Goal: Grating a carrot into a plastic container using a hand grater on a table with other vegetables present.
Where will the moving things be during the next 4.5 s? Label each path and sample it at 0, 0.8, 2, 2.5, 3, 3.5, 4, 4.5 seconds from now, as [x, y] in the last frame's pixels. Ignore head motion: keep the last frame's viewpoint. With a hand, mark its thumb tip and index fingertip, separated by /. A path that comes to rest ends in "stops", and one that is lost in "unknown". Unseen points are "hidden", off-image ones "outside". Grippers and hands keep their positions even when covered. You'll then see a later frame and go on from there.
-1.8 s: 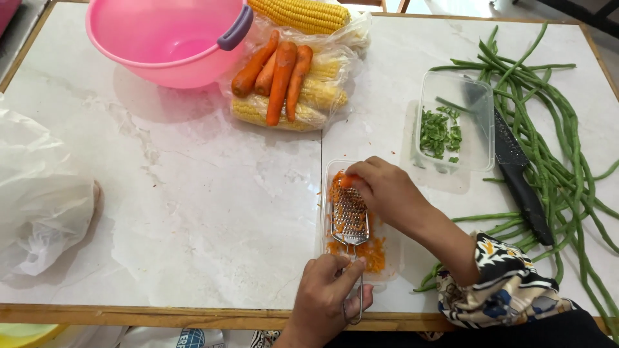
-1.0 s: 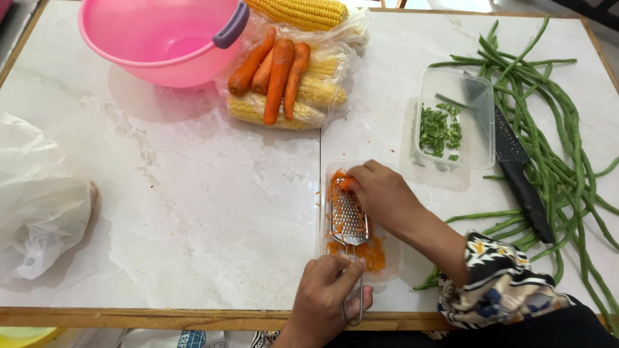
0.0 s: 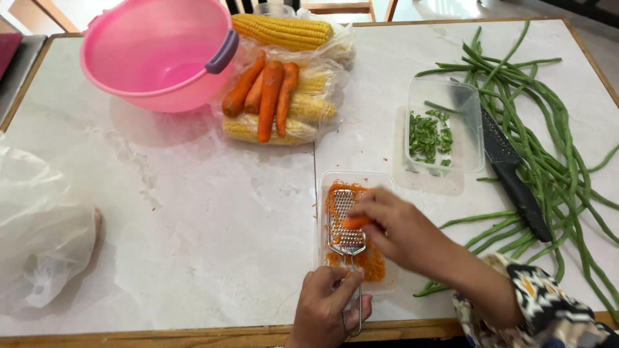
small carrot piece: [354, 222] [355, 241] [359, 251] [353, 197] [351, 247] [346, 213] [343, 195] [354, 221]
right hand: [358, 227]/[346, 216] [360, 242]/[363, 248] [367, 252]/[355, 248] [355, 196]/[348, 192] [362, 252]/[348, 245] [352, 211]/[349, 212] [343, 194]/[345, 191] [361, 223]/[344, 216]

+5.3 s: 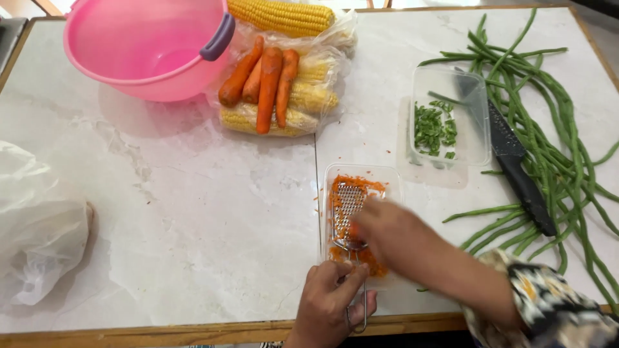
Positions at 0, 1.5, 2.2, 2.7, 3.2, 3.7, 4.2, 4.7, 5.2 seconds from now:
small carrot piece: [354, 230] [355, 243] [356, 251] [352, 234] [352, 232] [341, 189] [356, 220] [360, 234] [354, 223]
right hand: [368, 233]/[363, 236] [361, 252]/[351, 243] [366, 253]/[359, 251] [363, 241]/[367, 242] [358, 234]/[361, 240] [343, 188]/[338, 188] [358, 223]/[348, 212] [366, 237]/[352, 224] [356, 223]/[358, 228]

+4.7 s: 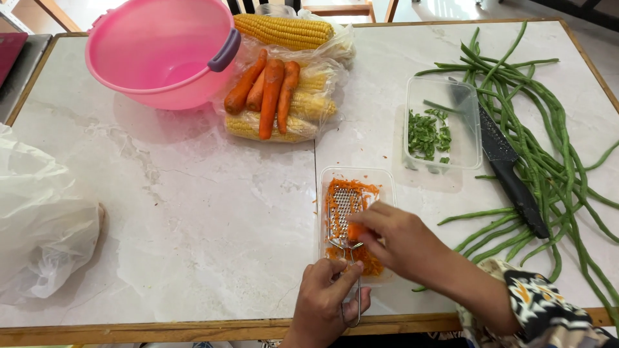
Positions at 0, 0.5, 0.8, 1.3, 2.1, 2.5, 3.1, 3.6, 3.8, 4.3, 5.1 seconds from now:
small carrot piece: [354, 232] [349, 222] [344, 190] [344, 193] [348, 229] [344, 190] [354, 222] [352, 226] [352, 226] [353, 197] [353, 210]
right hand: [360, 234]/[347, 222] [350, 222]/[353, 227] [344, 189]/[345, 193] [350, 193]/[346, 191] [359, 227]/[360, 232] [345, 188]/[343, 191] [358, 223]/[349, 219] [354, 227]/[344, 219] [356, 225]/[346, 219] [356, 190]/[353, 195] [359, 209]/[351, 207]

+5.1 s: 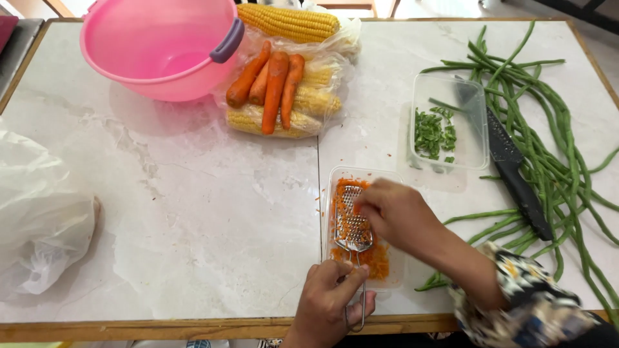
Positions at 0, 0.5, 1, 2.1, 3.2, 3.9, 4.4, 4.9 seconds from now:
small carrot piece: [358, 209] [353, 193] [362, 228] [359, 234] [351, 195] [350, 191] [359, 233] [356, 237]
right hand: [364, 208]/[355, 206] [356, 189]/[352, 193] [370, 232]/[353, 215] [361, 233]/[355, 230] [352, 195]/[351, 198] [350, 188]/[346, 190] [361, 237]/[351, 228] [360, 236]/[356, 241]

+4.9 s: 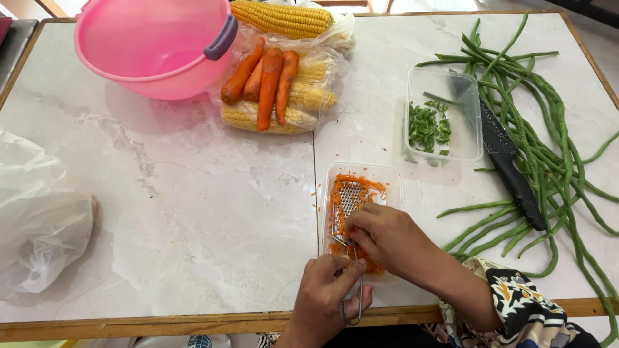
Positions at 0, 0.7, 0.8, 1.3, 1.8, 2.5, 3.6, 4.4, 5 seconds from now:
small carrot piece: [352, 231] [358, 218] [358, 218] [351, 244] [345, 187] [353, 227] [342, 198] hidden hidden
right hand: [356, 230]/[352, 235] [366, 220]/[351, 215] [365, 221]/[351, 213] [353, 239]/[363, 244] [347, 190]/[351, 192] [355, 226]/[360, 232] [346, 202]/[341, 204] [344, 202]/[340, 204] [351, 206]/[336, 199]

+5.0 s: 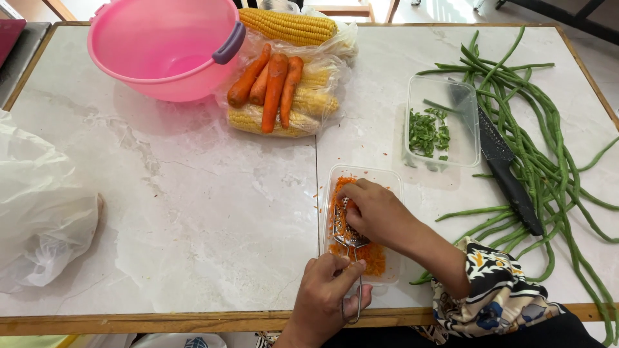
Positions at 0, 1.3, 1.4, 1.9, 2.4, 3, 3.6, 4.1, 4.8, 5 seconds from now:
small carrot piece: hidden hidden hidden hidden hidden hidden [345, 192] [354, 211] hidden hidden
right hand: [353, 207]/[338, 200] [353, 234]/[353, 241] [354, 217]/[359, 226] [352, 191]/[351, 191] [356, 234]/[356, 237] [350, 192]/[346, 196] [347, 189]/[343, 190] [358, 213]/[348, 209] [358, 211]/[352, 213] [367, 211]/[342, 199]

